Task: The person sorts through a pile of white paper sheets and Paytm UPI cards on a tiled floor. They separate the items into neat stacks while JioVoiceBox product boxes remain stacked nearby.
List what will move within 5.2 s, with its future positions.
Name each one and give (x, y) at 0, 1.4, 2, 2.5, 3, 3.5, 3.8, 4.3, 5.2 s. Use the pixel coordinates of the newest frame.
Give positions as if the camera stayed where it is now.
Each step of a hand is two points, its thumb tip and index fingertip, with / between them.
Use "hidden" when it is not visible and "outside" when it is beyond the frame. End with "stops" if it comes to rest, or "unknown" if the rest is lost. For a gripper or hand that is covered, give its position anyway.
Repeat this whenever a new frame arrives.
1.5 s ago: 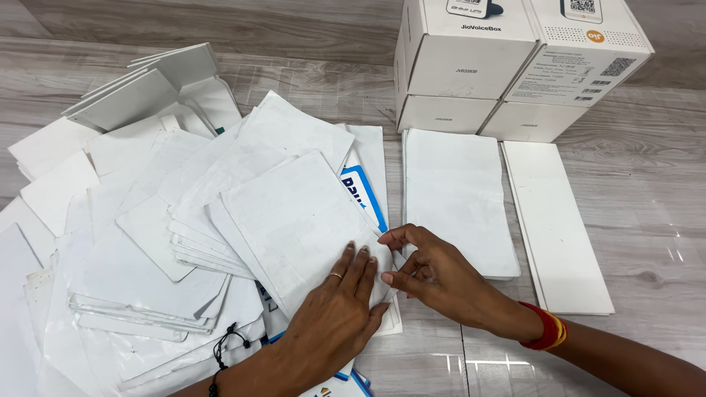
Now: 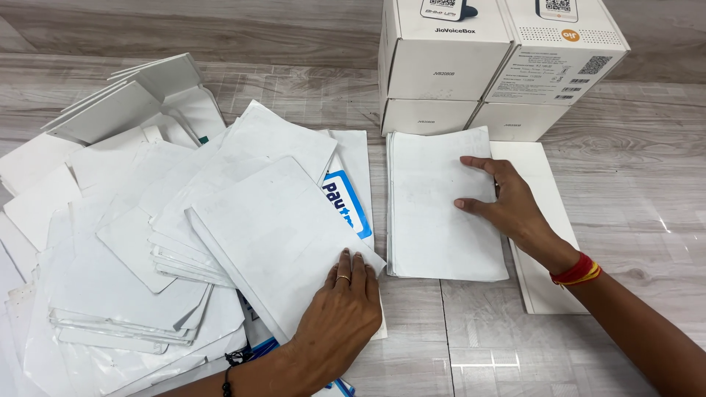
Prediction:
white paper sheet: (445, 204) (474, 198) (474, 198) (474, 198) hidden hidden hidden hidden hidden
white paper sheet: (285, 240) (413, 213) (422, 211) (422, 206) (448, 206) (447, 199) hidden hidden hidden
white paper sheet: hidden (307, 224) (341, 237) (322, 225) (319, 224) (350, 224) (424, 218) (443, 205) (439, 205)
left hand: (350, 304)/(364, 271) (270, 217)/(249, 171) (292, 213)/(269, 171) (283, 226)/(264, 185) (282, 227)/(263, 185) (307, 228)/(290, 183) (380, 214)/(362, 171) (412, 231)/(391, 162) (411, 275)/(399, 202)
right hand: (457, 206)/(464, 165) (414, 305)/(404, 267) (412, 301)/(399, 266) (433, 285)/(419, 262) (452, 282)/(437, 259) (433, 282)/(429, 239) (487, 221)/(472, 197) (469, 234)/(475, 198) (464, 292)/(460, 211)

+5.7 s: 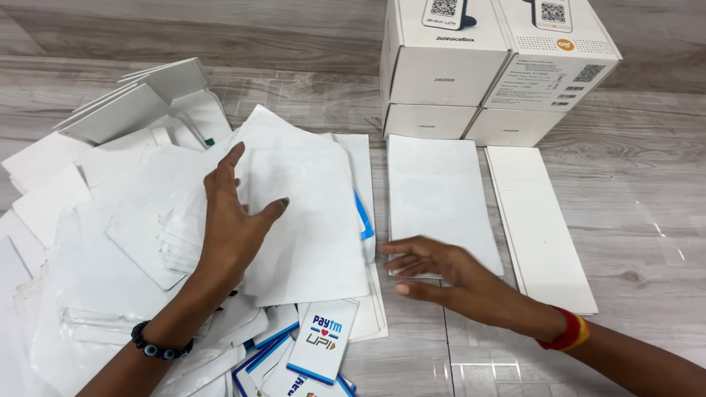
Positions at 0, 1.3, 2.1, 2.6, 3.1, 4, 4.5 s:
white paper sheet: (302, 223) (443, 203) (440, 206) (440, 206) (440, 206) (440, 206) hidden
white paper sheet: hidden (255, 186) (253, 191) (252, 190) (252, 189) (251, 192) (436, 225)
left hand: (286, 210)/(242, 150) (393, 222)/(378, 169) (315, 194)/(295, 161) (313, 172)/(295, 146) (311, 184)/(292, 148) (276, 166)/(278, 161) (398, 245)/(406, 231)
right hand: (400, 290)/(384, 253) (488, 233)/(486, 205) (456, 249)/(456, 210) (451, 251)/(450, 218) (452, 252)/(448, 223) (452, 253)/(448, 224) (501, 227)/(502, 207)

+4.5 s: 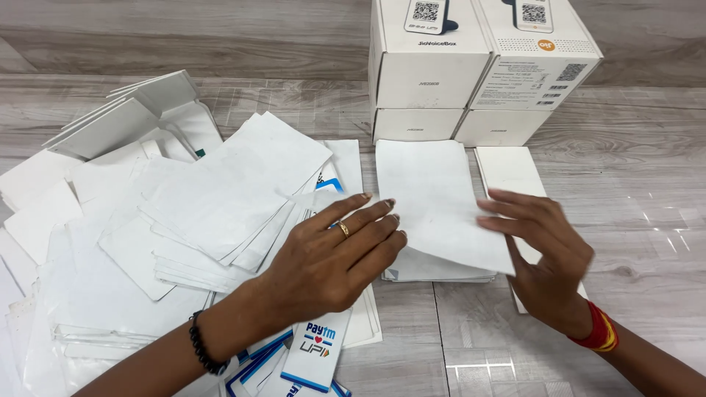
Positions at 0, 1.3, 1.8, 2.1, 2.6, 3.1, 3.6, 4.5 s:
white paper sheet: (425, 229) (433, 207) (433, 207) (433, 207) (433, 207) hidden hidden hidden
white paper sheet: (237, 184) (236, 183) (236, 187) (238, 190) (411, 248) (432, 209) stops
left hand: (388, 250)/(395, 237) (316, 187)/(299, 164) (302, 174)/(290, 177) (295, 168)/(290, 173) (418, 298)/(417, 272) (374, 241)/(379, 227) (401, 283)/(386, 245) (326, 164)/(302, 163)
right hand: (490, 228)/(490, 208) (444, 291)/(446, 271) (438, 285)/(441, 268) (442, 277)/(444, 258) (477, 257)/(477, 243) (465, 282)/(453, 270) (444, 289)/(440, 269) (433, 301)/(441, 271)

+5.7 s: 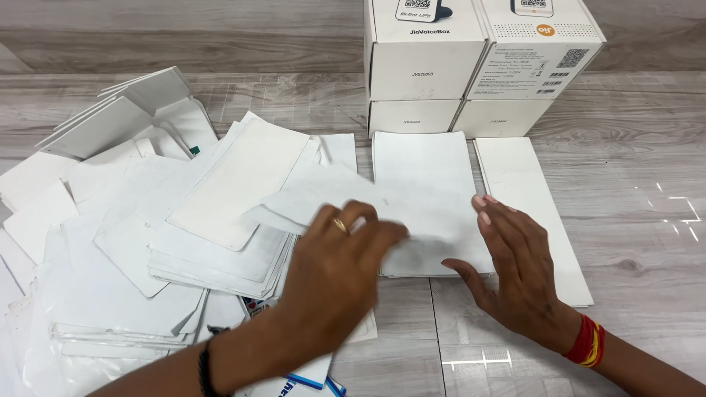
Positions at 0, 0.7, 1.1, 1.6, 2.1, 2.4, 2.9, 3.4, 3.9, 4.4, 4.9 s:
white paper sheet: (375, 210) (430, 208) (428, 206) (430, 204) (429, 205) (425, 204) (425, 204) (425, 204) (425, 204) hidden hidden
narrow cream paper sheet: (239, 183) (239, 183) (239, 183) (239, 183) (239, 183) (239, 183) (244, 190) (255, 198) (421, 244) (430, 198) (428, 196)
left hand: (383, 248)/(397, 234) (373, 281)/(387, 257) (350, 270)/(377, 238) (400, 225)/(357, 159) (407, 231)/(367, 164) (351, 195)/(347, 146) (279, 209)/(249, 170) (274, 220)/(287, 172) (402, 265)/(404, 247) (368, 222)/(387, 198) (305, 210)/(299, 177)
right hand: (448, 263)/(476, 219) (475, 262)/(452, 248) (457, 274)/(441, 246) (456, 290)/(474, 190) (456, 293)/(466, 197) (457, 292)/(458, 200) (454, 293)/(452, 206) (452, 303)/(456, 203) (475, 252)/(489, 199) (488, 248)/(473, 244) (466, 259)/(451, 244)

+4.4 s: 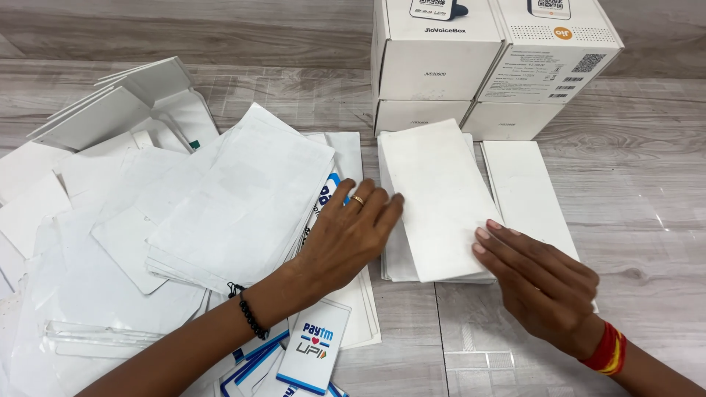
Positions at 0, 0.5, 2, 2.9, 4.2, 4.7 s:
white paper sheet: (243, 196) (244, 194) (397, 230) (439, 202) (442, 208) (444, 209)
left hand: (374, 220)/(394, 197) (310, 205)/(305, 172) (422, 284)/(426, 266) (407, 283)/(405, 226) (393, 169)/(371, 155) (391, 155)/(372, 139)
right hand: (495, 252)/(481, 247) (471, 262)/(457, 246) (473, 301)/(481, 258) (441, 291)/(438, 240) (495, 181)/(499, 160) (502, 146)/(487, 143)

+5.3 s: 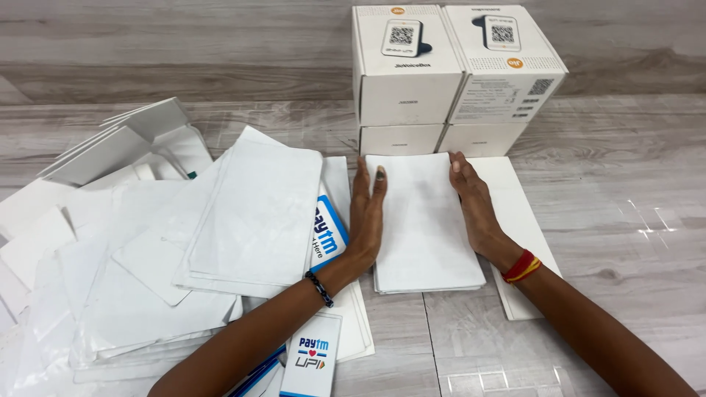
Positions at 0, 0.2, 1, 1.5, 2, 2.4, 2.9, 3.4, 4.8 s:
white paper sheet: (257, 212) (257, 212) (246, 207) (435, 216) (424, 217) (421, 221) (418, 221) (418, 221) hidden
white paper sheet: hidden hidden hidden (246, 204) (246, 204) (246, 204) (242, 204) (240, 204) (419, 217)
left hand: (384, 176)/(363, 160) (390, 175)/(364, 158) (306, 162)/(303, 164) (385, 222)/(421, 216) (383, 203)/(374, 152) (399, 225)/(366, 185) (337, 182)/(316, 166) (307, 162)/(299, 168) (398, 208)/(370, 163)
right hand: (455, 166)/(459, 158) (448, 169)/(458, 158) (426, 204)/(430, 169) (465, 220)/(453, 196) (456, 255)/(430, 244) (434, 304)/(415, 257) (433, 294)/(420, 244) (430, 271)/(427, 225) (457, 276)/(421, 258)

